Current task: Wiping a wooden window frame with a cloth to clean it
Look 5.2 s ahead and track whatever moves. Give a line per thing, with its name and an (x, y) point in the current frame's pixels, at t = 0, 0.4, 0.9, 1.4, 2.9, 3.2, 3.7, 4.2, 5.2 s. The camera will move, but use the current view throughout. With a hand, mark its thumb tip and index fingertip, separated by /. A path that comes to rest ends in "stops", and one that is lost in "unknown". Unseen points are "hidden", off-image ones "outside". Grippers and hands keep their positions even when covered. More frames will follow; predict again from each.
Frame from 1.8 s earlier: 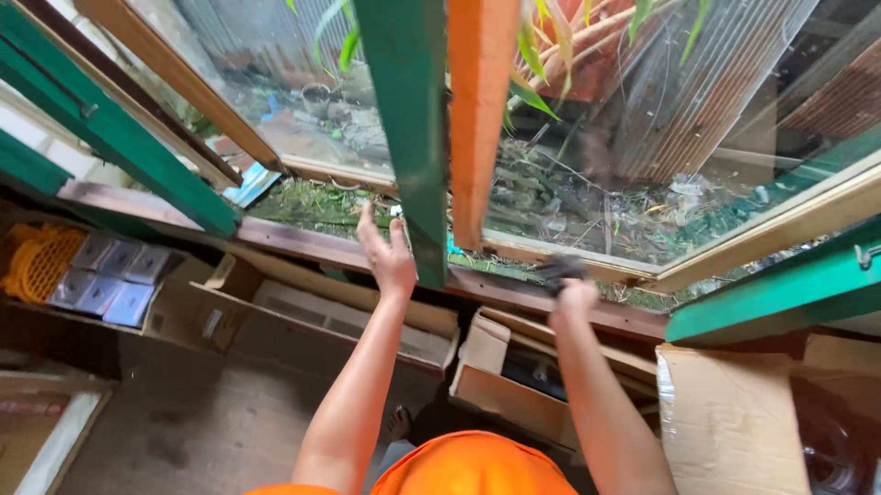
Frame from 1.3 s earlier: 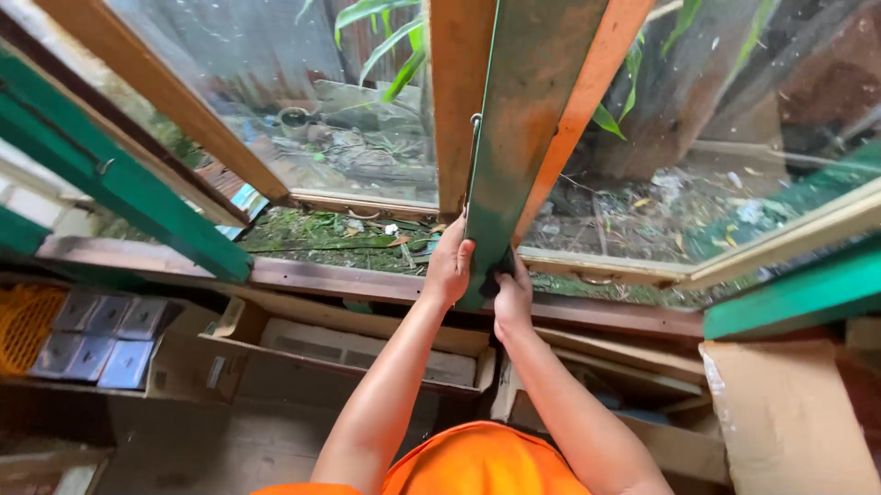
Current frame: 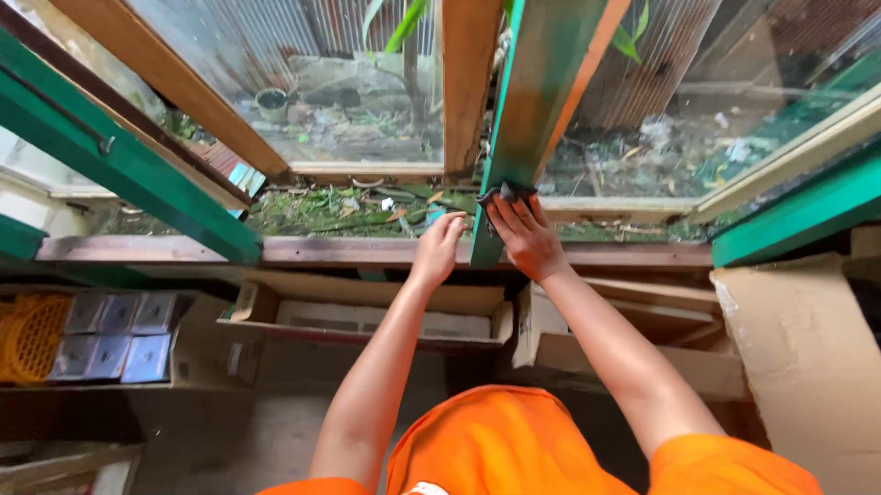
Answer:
dark gray cloth: (507, 195) (502, 233) (480, 261) hidden hidden (370, 243) (252, 227) (141, 141) (232, 229)
left hand: (462, 219)/(467, 210) (404, 272)/(410, 270) (336, 243)/(345, 242) (372, 210)/(382, 211) (292, 246)/(300, 244) (194, 231)/(196, 234) (3, 132)/(30, 100) outside/(24, 104) outside/(34, 106)
right hand: (507, 226)/(485, 205) (484, 255)/(503, 229) (507, 246)/(499, 252) (484, 182)/(526, 185) (446, 260)/(448, 260) (374, 223)/(371, 220) (254, 205)/(249, 205) (139, 126)/(141, 102) (227, 239)/(235, 213)

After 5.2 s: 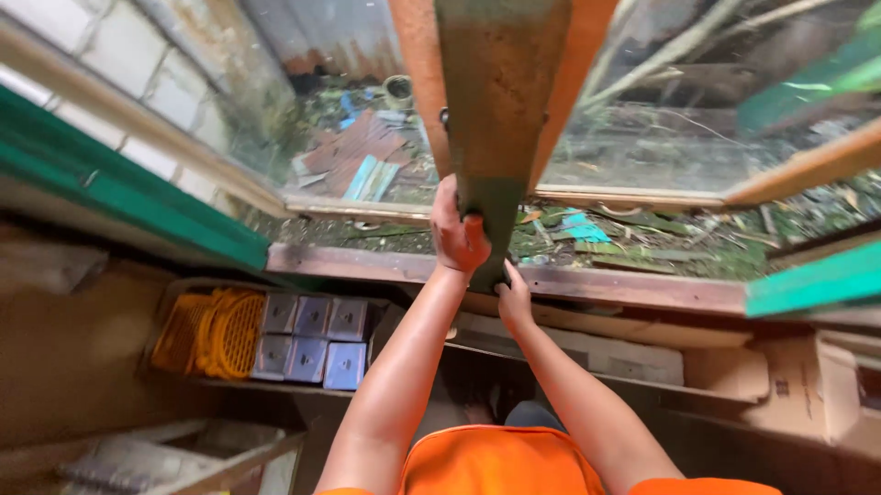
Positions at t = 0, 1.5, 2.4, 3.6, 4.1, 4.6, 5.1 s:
dark gray cloth: (504, 272) (468, 156) (460, 229) (300, 265) outside (157, 202) (261, 253)
left hand: (470, 224)/(472, 175) (452, 219)/(454, 176) (370, 280)/(378, 275) (271, 272)/(297, 255) outside outside outside
right hand: (500, 283)/(506, 253) (412, 197)/(412, 156) (446, 257)/(454, 251) (345, 239)/(337, 238) outside (164, 241)/(148, 203) (253, 259)/(254, 246)

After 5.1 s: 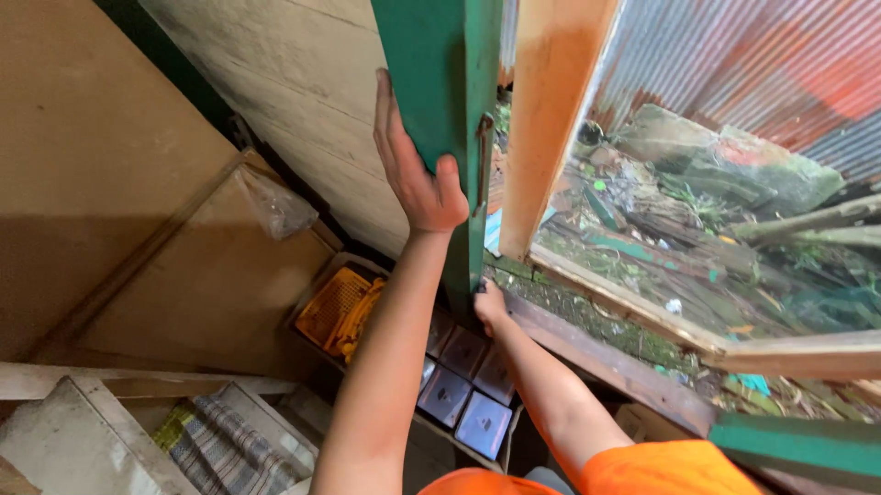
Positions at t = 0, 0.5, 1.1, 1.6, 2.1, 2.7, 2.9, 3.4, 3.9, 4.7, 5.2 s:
dark gray cloth: (480, 286) (486, 246) (501, 80) (492, 229) (484, 279) (490, 280) (493, 264) (436, 76) (407, 172) (442, 274) (686, 128)
left hand: (442, 161)/(395, 92) (453, 162)/(401, 83) (454, 168)/(402, 88) (456, 171)/(404, 89) (462, 154)/(417, 92) (465, 156)/(422, 86) (462, 155)/(418, 86) (422, 159)/(398, 93) (405, 257)/(410, 258) (412, 347)/(419, 349) (468, 297)/(462, 283)
right hand: (473, 290)/(472, 275) (488, 242)/(497, 222) (489, 140)/(501, 71) (464, 255)/(495, 216) (476, 299)/(494, 267) (481, 283)/(480, 277) (495, 265)/(495, 252) (438, 156)/(390, 95) (434, 233)/(413, 203) (467, 302)/(453, 295) (659, 198)/(635, 163)

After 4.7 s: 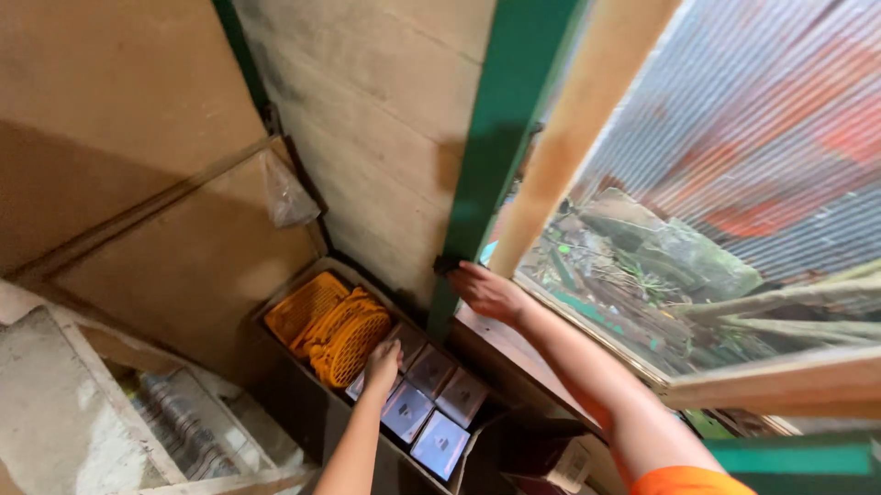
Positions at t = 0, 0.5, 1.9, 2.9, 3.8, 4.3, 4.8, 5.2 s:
dark gray cloth: (449, 265) (677, 146) (657, 94) (814, 56) (631, 42) (849, 130) outside (692, 60)
left hand: (399, 338)/(403, 343) (480, 275)/(475, 264) (584, 149)/(595, 110) (586, 140)/(570, 60) (568, 119)/(550, 44) (607, 171)/(618, 106) (612, 178)/(613, 110) (614, 176)/(607, 112)
right hand: (467, 293)/(454, 285) (653, 196)/(641, 167) (603, 158)/(631, 88) (731, 94)/(772, 41) (599, 99)/(591, 54) (752, 176)/(812, 113) outside (652, 114)/(651, 63)

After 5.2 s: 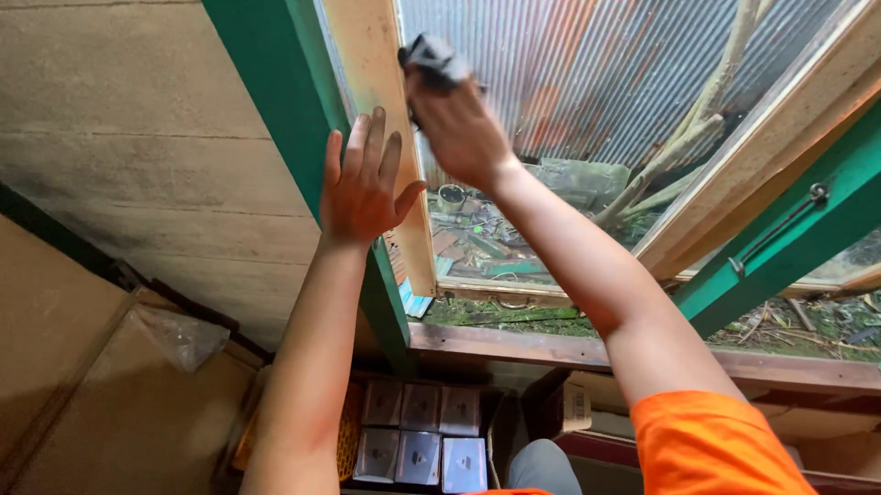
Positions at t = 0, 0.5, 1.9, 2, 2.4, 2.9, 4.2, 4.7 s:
dark gray cloth: (434, 66) (710, 52) (585, 324) (575, 320) (542, 305) (530, 260) (489, 74) (642, 97)
left hand: (429, 182)/(396, 135) (424, 184)/(394, 149) (431, 204)/(414, 170) (431, 200)/(415, 173) (426, 203)/(407, 173) (422, 199)/(399, 173) stops
right hand: (433, 117)/(406, 82) (667, 85)/(690, 35) (596, 310)/(598, 306) (585, 317)/(586, 306) (539, 303)/(539, 300) (542, 248)/(541, 252) (444, 145)/(461, 101) (559, 144)/(603, 97)

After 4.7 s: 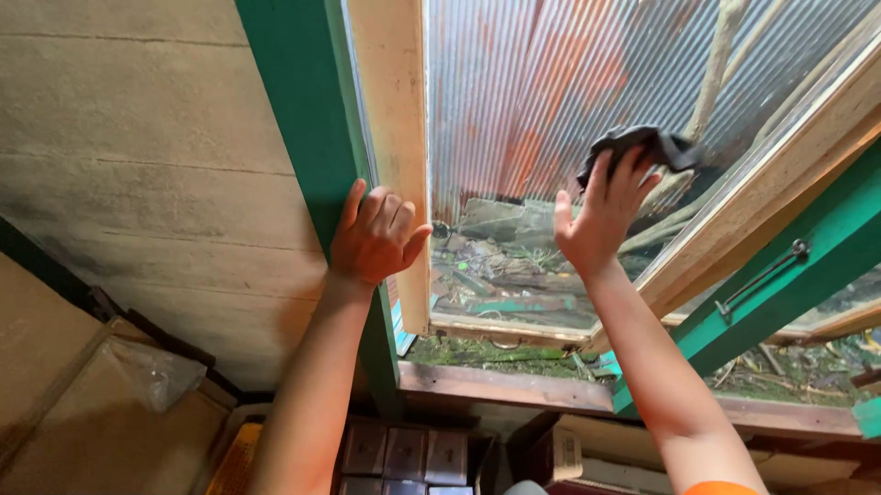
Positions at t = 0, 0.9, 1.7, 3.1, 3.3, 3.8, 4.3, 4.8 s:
dark gray cloth: (639, 151) (621, 111) (607, 117) (617, 467) (618, 415) (803, 247) (805, 255) (812, 251)
left hand: (430, 232)/(407, 211) (430, 231)/(406, 213) (434, 228)/(407, 210) (605, 429)/(596, 422) (627, 414)/(613, 400) (825, 268)/(799, 235) (818, 261)/(814, 241) (828, 244)/(824, 247)
right hand: (560, 190)/(603, 150) (571, 152)/(598, 107) (571, 163)/(586, 121) (649, 445)/(637, 441) (679, 434)/(680, 416) (797, 300)/(847, 274) (790, 302)/(830, 273) (804, 305)/(849, 276)

